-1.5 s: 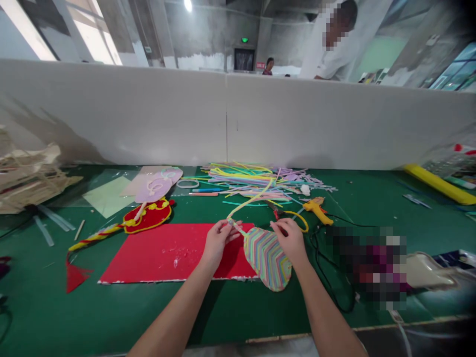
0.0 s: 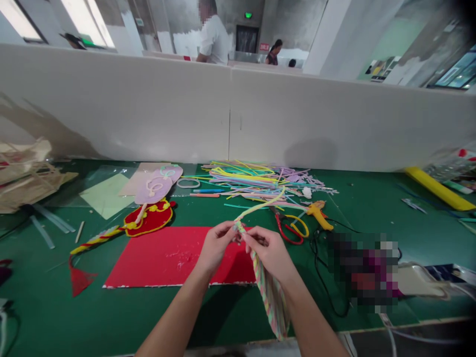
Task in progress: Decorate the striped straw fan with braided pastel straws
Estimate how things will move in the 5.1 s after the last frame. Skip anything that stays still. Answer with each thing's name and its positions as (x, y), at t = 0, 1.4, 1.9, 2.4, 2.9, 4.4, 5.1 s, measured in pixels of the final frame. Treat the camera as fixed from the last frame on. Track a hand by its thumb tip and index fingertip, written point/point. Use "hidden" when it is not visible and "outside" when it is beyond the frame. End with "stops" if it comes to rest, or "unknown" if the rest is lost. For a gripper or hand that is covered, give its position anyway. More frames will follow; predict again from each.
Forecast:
pastel striped fan: (271, 296) (281, 287) (289, 266) (294, 258) (294, 259) (236, 200) (235, 201)
bunch of pink, green and yellow straws: (259, 206) (242, 210) (248, 207) (255, 200) (251, 203) (301, 235) (266, 244)
left hand: (238, 228)/(241, 227) (236, 237)/(235, 237) (237, 233)/(237, 234) (239, 235)/(237, 237) (237, 234)/(236, 239) (222, 207)/(220, 199) (217, 201)/(219, 189)
right hand: (245, 235)/(245, 245) (243, 243)/(244, 252) (246, 239)/(242, 245) (249, 239)/(245, 246) (249, 240)/(245, 248) (259, 238)/(265, 221) (287, 232)/(275, 230)

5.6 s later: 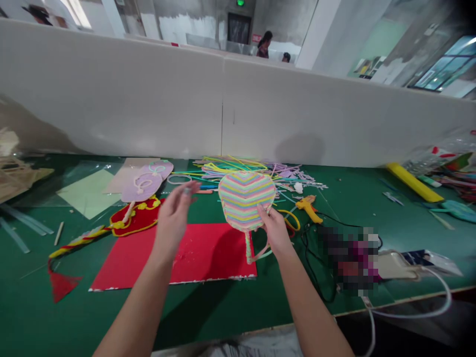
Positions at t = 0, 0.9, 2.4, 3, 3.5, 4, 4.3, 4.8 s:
pastel striped fan: (246, 200) (247, 166) (235, 207) (222, 202) (214, 197) (233, 192) (209, 205) (231, 218)
bunch of pink, green and yellow straws: (265, 250) (253, 224) (262, 245) (258, 239) (259, 221) (232, 248) (190, 287) (184, 287)
left hand: (191, 192)/(197, 184) (238, 234)/(237, 225) (219, 220)/(217, 219) (218, 212)/(218, 208) (212, 210)/(214, 206) (204, 208)/(220, 200) (210, 211)/(214, 203) (229, 224)/(233, 219)
right hand: (259, 207)/(253, 204) (255, 187)/(246, 188) (247, 208)/(247, 208) (254, 203)/(252, 203) (244, 245)/(242, 233) (248, 236)/(241, 221) (236, 251)/(233, 223) (249, 216)/(246, 215)

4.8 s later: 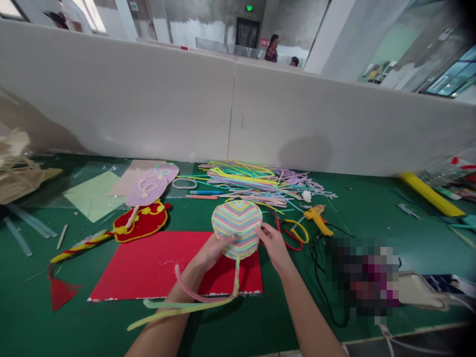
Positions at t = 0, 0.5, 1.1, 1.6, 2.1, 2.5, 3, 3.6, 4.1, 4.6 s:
pastel striped fan: (237, 229) (238, 230) (239, 234) (235, 231) (238, 235) (239, 233) (242, 233) (252, 217) (256, 217) (259, 215)
bunch of pink, green and yellow straws: (186, 304) (185, 291) (182, 296) (182, 296) (194, 296) (188, 294) (188, 295) (188, 259) (194, 248) (195, 259)
left hand: (235, 236)/(239, 230) (231, 227)/(234, 226) (234, 230)/(235, 227) (228, 225)/(229, 224) (229, 228)/(233, 228) (228, 225)/(234, 224) (221, 221)/(233, 218) (231, 228)/(239, 230) (244, 245)/(246, 246) (247, 243)/(246, 242)
right hand: (257, 228)/(253, 226) (256, 231)/(252, 226) (257, 231)/(252, 224) (265, 241)/(262, 230) (259, 256)/(258, 239) (293, 235)/(293, 226) (267, 220)/(260, 218) (272, 217)/(270, 215) (274, 214)/(271, 209) (277, 213)/(276, 209)

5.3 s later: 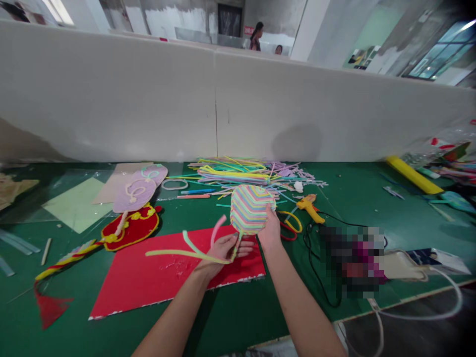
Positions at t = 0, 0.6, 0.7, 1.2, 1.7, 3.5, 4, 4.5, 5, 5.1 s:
pastel striped fan: (251, 209) (255, 206) (258, 204) (259, 201) (257, 201) (253, 209) (217, 206) (224, 205) (231, 210) (232, 212)
bunch of pink, green and yellow straws: (193, 251) (191, 244) (200, 232) (201, 219) (213, 217) (292, 246) (259, 200) (266, 198) (270, 202) (272, 208)
left hand: (240, 237)/(246, 238) (241, 237)/(246, 237) (234, 231)/(241, 232) (236, 242)/(237, 242) (236, 242)/(236, 244) (250, 264)/(250, 264) (237, 242)/(236, 241) (240, 240)/(241, 244) (242, 238)/(243, 246) (247, 244)/(247, 253)
right hand: (267, 203)/(265, 199) (272, 203)/(270, 199) (275, 201)/(272, 198) (276, 199)/(274, 194) (275, 198)/(272, 194) (263, 202)/(253, 203) (256, 235)/(252, 223) (248, 229)/(246, 229) (252, 233)/(251, 232) (254, 238)/(251, 237)

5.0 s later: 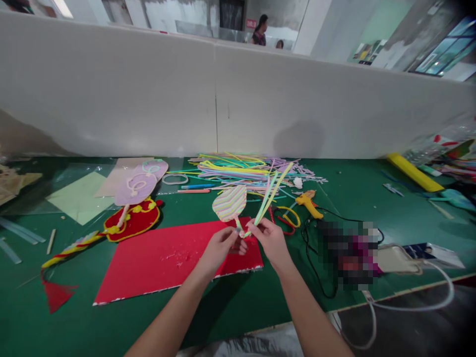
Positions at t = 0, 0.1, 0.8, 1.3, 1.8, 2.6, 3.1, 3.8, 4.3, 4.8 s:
pastel striped fan: (230, 203) (231, 205) (233, 210) (233, 210) (233, 210) (229, 212) (231, 211) (239, 216) (248, 214) (236, 198)
red and yellow scissors: (285, 218) (285, 218) (282, 219) (301, 215) (296, 230) (286, 238) stops
bunch of pink, green and yellow straws: (269, 195) (270, 201) (275, 228) (283, 234) (277, 229) (266, 239) (263, 254) (255, 277) (286, 279) (284, 231)
left hand: (240, 230)/(241, 238) (245, 236)/(245, 244) (250, 243)/(247, 249) (249, 243)/(250, 253) (248, 244)/(248, 251) (229, 249)/(230, 257) (215, 261)/(214, 247) (212, 262)/(214, 251) (243, 245)/(241, 254) (244, 233)/(238, 240)
right hand: (250, 225)/(249, 225) (252, 230)/(250, 230) (283, 223)/(285, 214) (290, 216)/(298, 222) (291, 233)/(296, 235) (237, 238)/(231, 246) (220, 238)/(220, 242) (217, 242)/(218, 245) (276, 236)/(275, 234) (286, 237)/(290, 233)

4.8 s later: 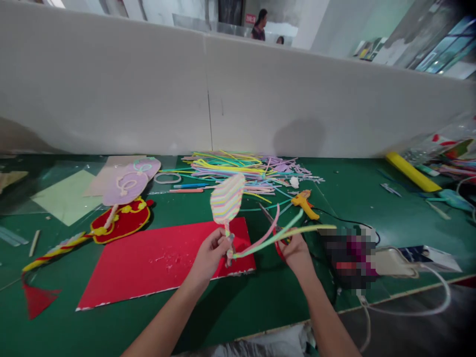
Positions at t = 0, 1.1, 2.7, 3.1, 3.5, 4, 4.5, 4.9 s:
pastel striped fan: (228, 199) (191, 174) (202, 175) (203, 175) (202, 175) (203, 175) (212, 176) (222, 187)
red and yellow scissors: (280, 237) (247, 256) (240, 254) (242, 256) (243, 257) (241, 254) (259, 246) (274, 237)
bunch of pink, green and yellow straws: (276, 234) (227, 180) (234, 184) (237, 185) (235, 184) (237, 184) (240, 195) (240, 195)
left hand: (234, 236)/(229, 243) (215, 196)/(212, 204) (224, 201)/(221, 209) (224, 201)/(222, 209) (227, 203)/(223, 211) (228, 204)/(224, 211) (226, 204)/(227, 208) (229, 216)/(232, 221)
right hand: (280, 239)/(285, 235) (238, 254)/(241, 265) (236, 247)/(237, 266) unknown

